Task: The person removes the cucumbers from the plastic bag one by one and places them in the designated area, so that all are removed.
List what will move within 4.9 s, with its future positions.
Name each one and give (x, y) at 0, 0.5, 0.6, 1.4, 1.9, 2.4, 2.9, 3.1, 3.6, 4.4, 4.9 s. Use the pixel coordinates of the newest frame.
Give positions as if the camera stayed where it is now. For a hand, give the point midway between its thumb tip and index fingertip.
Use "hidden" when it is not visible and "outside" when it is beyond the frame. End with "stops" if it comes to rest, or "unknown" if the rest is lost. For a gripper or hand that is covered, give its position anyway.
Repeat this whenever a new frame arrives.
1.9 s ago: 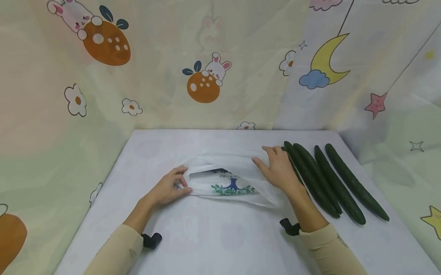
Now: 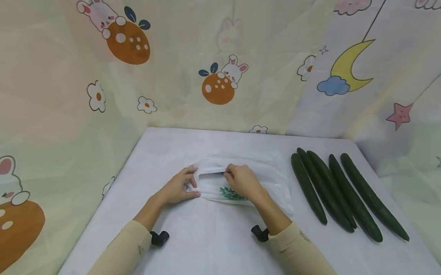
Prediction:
dark green cucumber: (222, 173) (231, 171) (231, 171) (233, 181) (237, 180) (237, 176) (236, 168) (238, 163) (240, 140) (287, 150) (297, 163)
right hand: (226, 176) (228, 173) (228, 173) (230, 181) (232, 180) (228, 175) (228, 167) (230, 161) (237, 139) (285, 139) (293, 151)

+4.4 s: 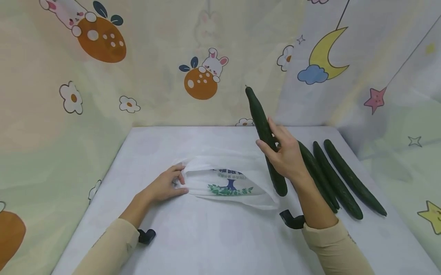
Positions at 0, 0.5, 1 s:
dark green cucumber: (266, 141) (277, 153) (281, 165)
right hand: (266, 130) (276, 142) (279, 151)

